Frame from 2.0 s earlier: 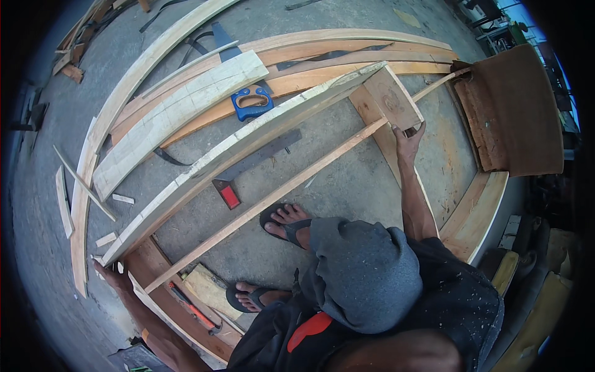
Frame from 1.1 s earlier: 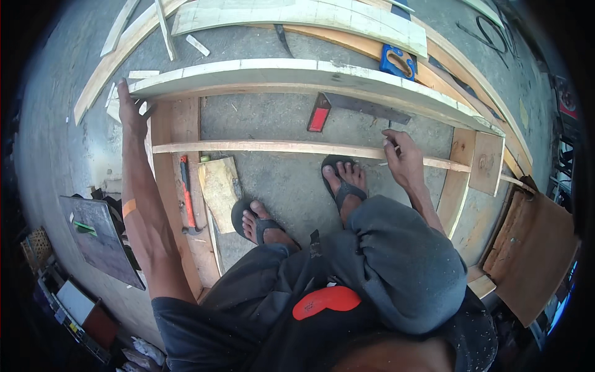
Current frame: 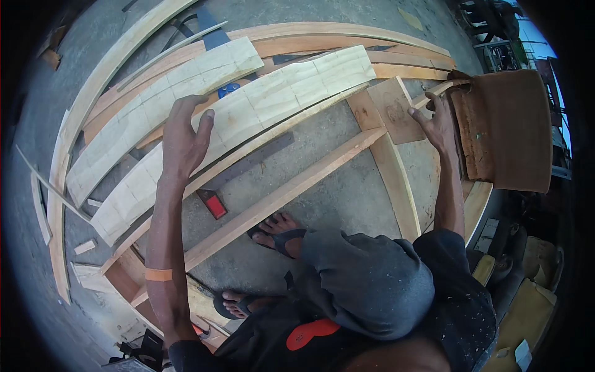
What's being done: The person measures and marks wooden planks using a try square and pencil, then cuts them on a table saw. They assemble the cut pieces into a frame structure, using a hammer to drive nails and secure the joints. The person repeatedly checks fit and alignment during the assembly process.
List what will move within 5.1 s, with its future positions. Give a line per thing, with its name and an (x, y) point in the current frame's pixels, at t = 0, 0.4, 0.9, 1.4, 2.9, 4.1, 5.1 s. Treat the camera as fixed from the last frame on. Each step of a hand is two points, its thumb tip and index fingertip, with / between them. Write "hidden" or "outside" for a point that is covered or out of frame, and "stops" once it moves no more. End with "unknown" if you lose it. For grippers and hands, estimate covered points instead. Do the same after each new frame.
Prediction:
short reddish wooden block: (398, 112) (389, 111) (395, 92) (397, 85) (361, 86) (367, 100) (367, 100)
short dark pencil: hidden hidden hidden hidden (411, 169) (409, 144) (414, 143)
left hand: (201, 113)/(195, 102) (348, 95)/(350, 84) (342, 97)/(347, 87) (347, 97)/(356, 83) (353, 69)/(361, 66) (358, 86)/(366, 80) (357, 85)/(366, 80)
right hand: (412, 109)/(425, 95) (397, 114)/(404, 110) (404, 99)/(409, 96) (405, 95)/(408, 93) (410, 162)/(406, 160) (411, 141)/(404, 138) (414, 142)/(407, 139)

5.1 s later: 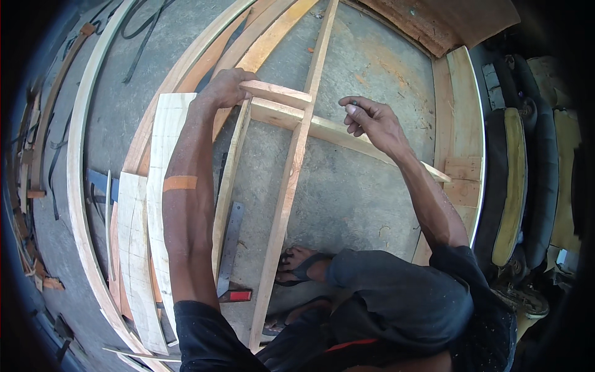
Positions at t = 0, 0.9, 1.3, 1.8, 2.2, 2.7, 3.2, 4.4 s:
short dark pencil: (352, 105) (273, 111) (274, 139) (276, 127) (278, 116) (269, 102) (266, 102) hidden
right hand: (350, 107)/(342, 106) (269, 114)/(269, 107) (277, 156)/(278, 153) (263, 143)/(265, 132) (266, 126)/(270, 116) (265, 104)/(265, 97) (262, 103)/(262, 96) (287, 91)/(288, 76)

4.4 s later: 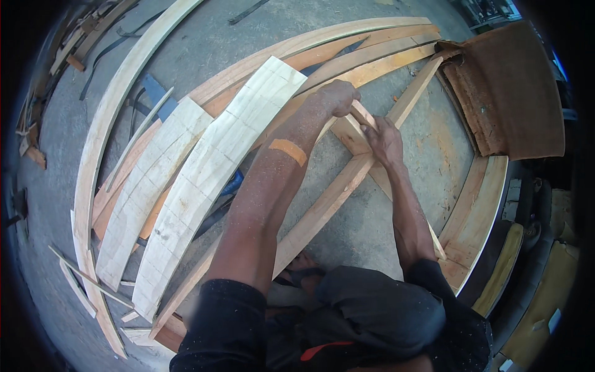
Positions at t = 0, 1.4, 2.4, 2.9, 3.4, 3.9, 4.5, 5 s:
short reddish wooden block: (363, 115) outside outside stops
try square with red handle: hidden (230, 174) outside outside stops
left hand: (343, 107)/(356, 99) outside outside outside outside outside stops
right hand: (371, 123)/(376, 112) (252, 185)/(231, 185) outside outside outside outside outside outside

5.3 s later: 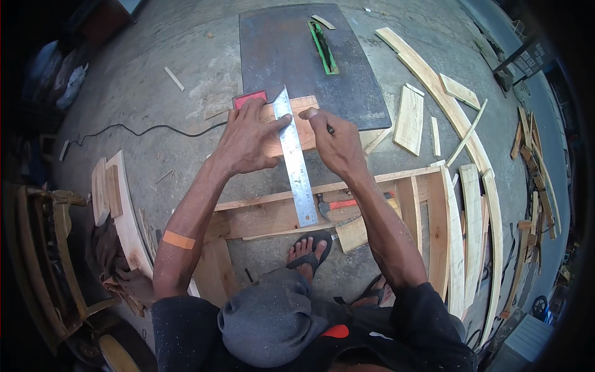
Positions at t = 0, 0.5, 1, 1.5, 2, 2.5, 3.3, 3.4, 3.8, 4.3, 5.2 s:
short reddish wooden block: (284, 126) (276, 131) (273, 131) (282, 128) (291, 121) (333, 93) (343, 88) (344, 88) (344, 84) (341, 84) (348, 80)
try square with red handle: (292, 147) (293, 149) (294, 150) (293, 150) (368, 120) (437, 176) (433, 170) stops
short dark pencil: (329, 128) (304, 102) (302, 98) (323, 179) hidden hidden hidden hidden hidden hidden hidden
left hand: (271, 163)/(284, 120) (274, 163)/(287, 122) (274, 164)/(288, 122) (272, 164)/(286, 121) (282, 161)/(282, 123) (316, 120)/(311, 93) (319, 115)/(314, 89) (320, 114)/(314, 88) (317, 110)/(312, 85) (318, 109)/(313, 83) (315, 104)/(309, 79)
right hand: (308, 118)/(311, 110) (298, 100)/(299, 99) (295, 99)/(298, 96) (314, 171)/(313, 163) (369, 164)/(357, 167) (426, 197)/(423, 202) (425, 192)/(423, 202) stops

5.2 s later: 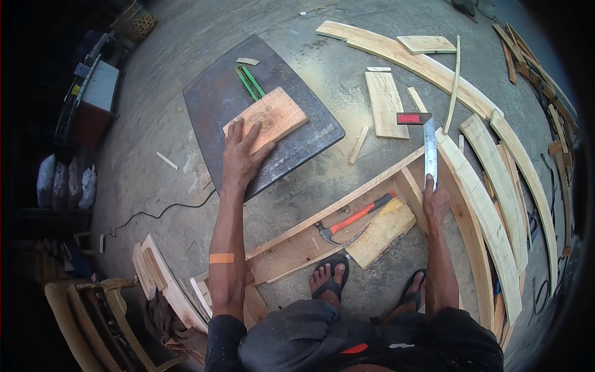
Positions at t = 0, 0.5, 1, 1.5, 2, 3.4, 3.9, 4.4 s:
short reddish wooden block: (268, 120) (265, 117) (263, 115) (260, 114) (259, 111) (254, 102) (240, 100) (228, 98)
left hand: (270, 146)/(256, 125) (270, 143)/(255, 122) (270, 139)/(255, 118) (269, 136)/(254, 115) (269, 132)/(253, 112) (264, 120)/(249, 103) unknown

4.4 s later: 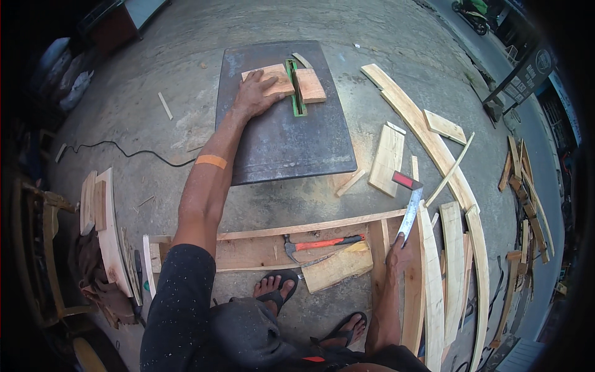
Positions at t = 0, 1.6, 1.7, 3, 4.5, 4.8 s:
short reddish wooden block: (270, 81) hidden hidden (280, 109) (277, 88) (258, 77)

